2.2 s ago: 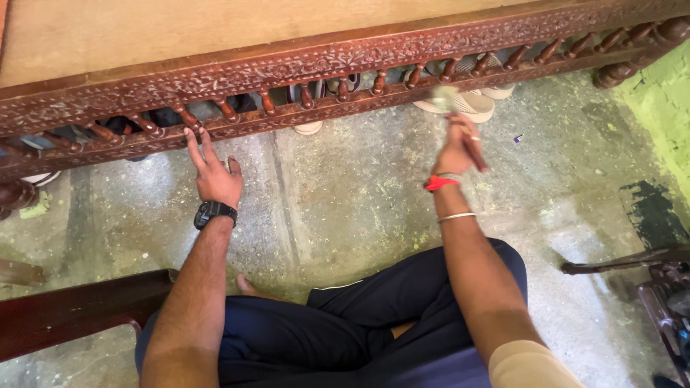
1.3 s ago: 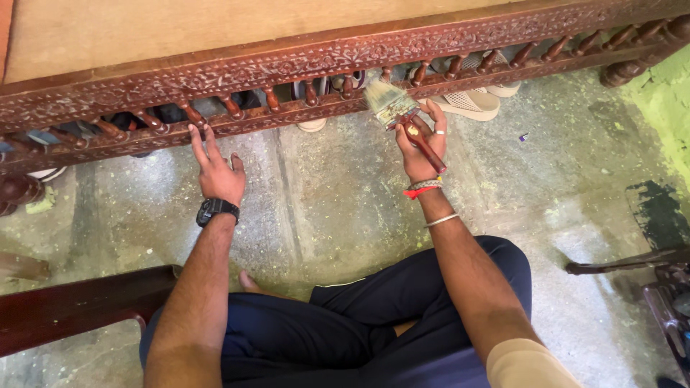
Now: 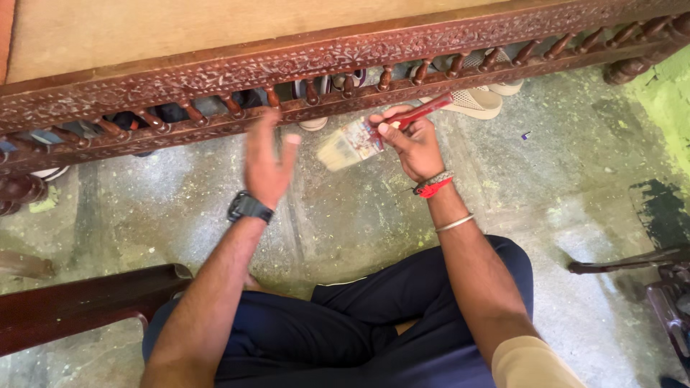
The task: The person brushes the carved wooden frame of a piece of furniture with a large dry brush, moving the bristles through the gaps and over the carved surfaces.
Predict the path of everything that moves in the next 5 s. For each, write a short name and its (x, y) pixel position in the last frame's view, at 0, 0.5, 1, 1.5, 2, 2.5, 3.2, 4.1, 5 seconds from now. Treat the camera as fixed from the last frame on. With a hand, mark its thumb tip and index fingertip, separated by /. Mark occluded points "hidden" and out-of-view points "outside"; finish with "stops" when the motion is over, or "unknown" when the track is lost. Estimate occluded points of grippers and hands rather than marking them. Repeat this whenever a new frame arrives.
wide paintbrush with red handle: (377, 130) (376, 134) (373, 136) (356, 136) (291, 139) (324, 162) (333, 164) (315, 178) (349, 167)
left hand: (293, 138)/(275, 112) (353, 156)/(338, 161) (347, 158)/(336, 156) (333, 141)/(342, 135) (281, 125)/(264, 98) (335, 157)/(299, 107) (345, 167)/(315, 115) (351, 171)/(348, 153) (350, 166)/(347, 152)
right hand: (385, 128)/(387, 113) (386, 125)/(391, 106) (380, 131)/(390, 111) (381, 132)/(388, 131) (352, 147)/(348, 138) (357, 139)/(355, 146) (406, 108)/(402, 106) (363, 155)/(357, 147) (357, 157)/(360, 146)

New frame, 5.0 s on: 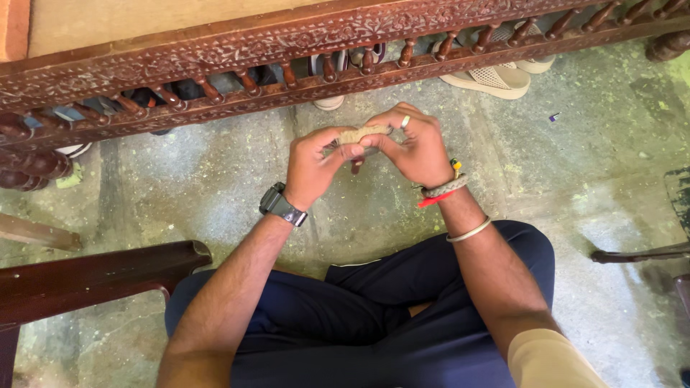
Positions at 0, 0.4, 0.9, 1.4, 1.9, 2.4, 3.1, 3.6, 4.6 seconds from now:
wide paintbrush with red handle: (359, 150) (356, 153) (349, 148) (351, 156) (351, 160) (353, 150) (341, 152) (336, 153) (343, 154)
left hand: (360, 149)/(357, 134) (341, 129)/(345, 119) (332, 129)/(334, 118) (351, 138)/(350, 125) (338, 128)/(345, 119) (349, 136)/(347, 116) (354, 144)/(353, 134) (346, 148)/(352, 133) (358, 162)/(354, 146)
right hand: (367, 140)/(370, 128) (384, 120)/(384, 112) (370, 137)/(376, 104) (364, 135)/(368, 129) (370, 127)/(373, 120) (370, 130)/(372, 125) (357, 149)/(371, 119) (349, 156)/(359, 132) (351, 157)/(349, 122)

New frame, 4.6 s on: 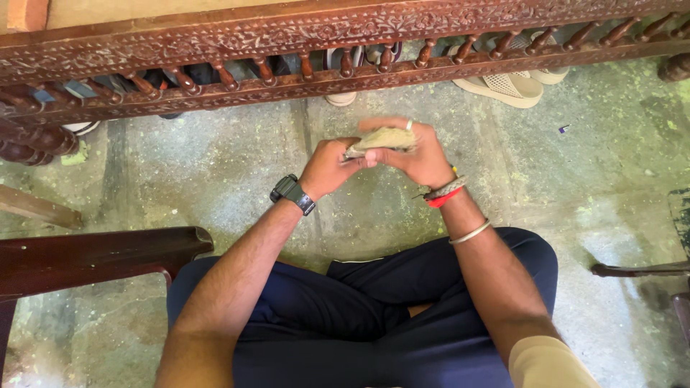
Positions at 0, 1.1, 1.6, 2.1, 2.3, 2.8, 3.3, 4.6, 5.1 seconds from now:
wide paintbrush with red handle: (358, 152) (357, 153) (350, 150) (307, 105) (334, 105) (440, 80) (490, 71) (523, 75) (434, 85)
left hand: (371, 161)/(369, 145) (367, 165)/(360, 160) (358, 161)/(350, 154) (309, 108)/(314, 103) (335, 115)/(343, 109) (347, 132)/(346, 107) (277, 101)/(245, 80) (294, 122)/(267, 87) (293, 123)/(266, 88)
right hand: (368, 155)/(368, 120) (404, 126)/(403, 123) (375, 138)/(373, 131) (390, 125)/(396, 112) (343, 171)/(356, 117) (439, 97)/(444, 77) (491, 84)/(497, 68) (520, 90)/(528, 73) (438, 107)/(436, 87)

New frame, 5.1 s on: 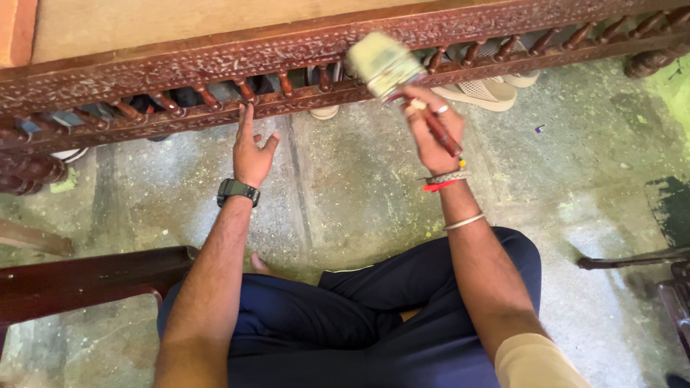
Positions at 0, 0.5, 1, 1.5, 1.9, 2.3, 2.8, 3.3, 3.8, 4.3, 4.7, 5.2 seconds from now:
wide paintbrush with red handle: (406, 92) (422, 84) (483, 76) (412, 84) (470, 78) (419, 87) (488, 88) (388, 129) (453, 107) (388, 124) (441, 101) (509, 75)
left hand: (276, 136)/(248, 103) (278, 134)/(249, 102) (278, 136)/(249, 103) (278, 136)/(250, 104) (281, 139)/(255, 106) (278, 147)/(254, 106) (280, 147)/(257, 108) (279, 148)/(257, 108) (279, 147)/(256, 108) (279, 147)/(257, 108) (279, 148)/(258, 110) (303, 156)/(292, 161)
right hand: (412, 112)/(409, 93) (417, 101)/(421, 87) (469, 90)/(482, 74) (408, 103)/(414, 87) (460, 92)/(474, 78) (417, 103)/(424, 83) (486, 101)/(500, 87) (391, 142)/(391, 132) (455, 117)/(464, 107) (388, 141)/(385, 129) (438, 110)/(438, 98) (508, 87)/(514, 74)

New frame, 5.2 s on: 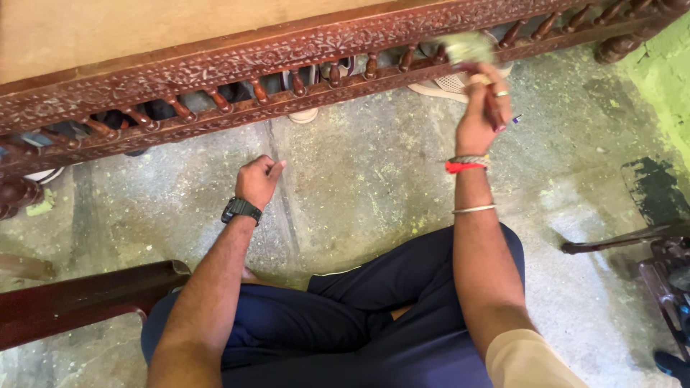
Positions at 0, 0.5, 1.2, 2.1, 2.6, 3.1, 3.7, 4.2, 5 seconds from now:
wide paintbrush with red handle: (477, 71) (449, 65) (534, 66) (573, 46) (510, 59) (487, 78) (493, 87) (520, 70) (478, 64)
left hand: (284, 163)/(273, 169) (309, 194)/(306, 198) (352, 38)/(346, 8) (358, 31)/(345, 7) stops
right hand: (477, 83)/(482, 69) (474, 62)/(462, 59) (567, 63)/(545, 58) (582, 63)/(583, 48) (543, 64)/(526, 53) (515, 73)/(498, 73) (523, 77)/(503, 81) (537, 72)/(521, 68) (496, 68)/(487, 57)

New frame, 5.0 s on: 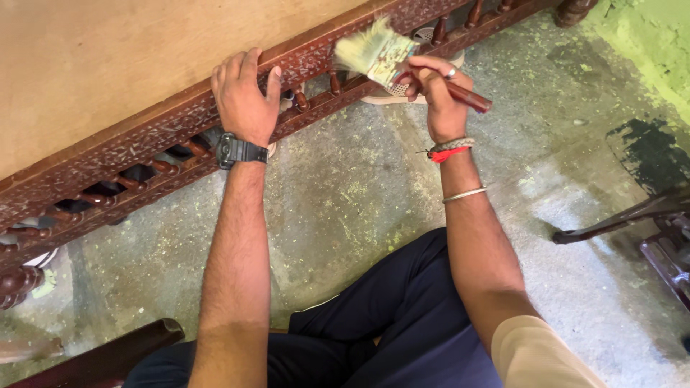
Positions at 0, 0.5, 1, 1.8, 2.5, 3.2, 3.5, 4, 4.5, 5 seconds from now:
wide paintbrush with red handle: (408, 72) (420, 62) (479, 48) (421, 71) (373, 96) (385, 88) (367, 96) (371, 98) (385, 90) (385, 91)
right hand: (427, 72)/(415, 63) (436, 65)/(429, 56) (486, 57)/(486, 42) (429, 76)/(424, 63) (380, 106)/(372, 94) (390, 87)/(398, 64) (376, 103)/(376, 78) (373, 105)/(379, 81) (383, 94)/(396, 73) (389, 92)/(387, 85)

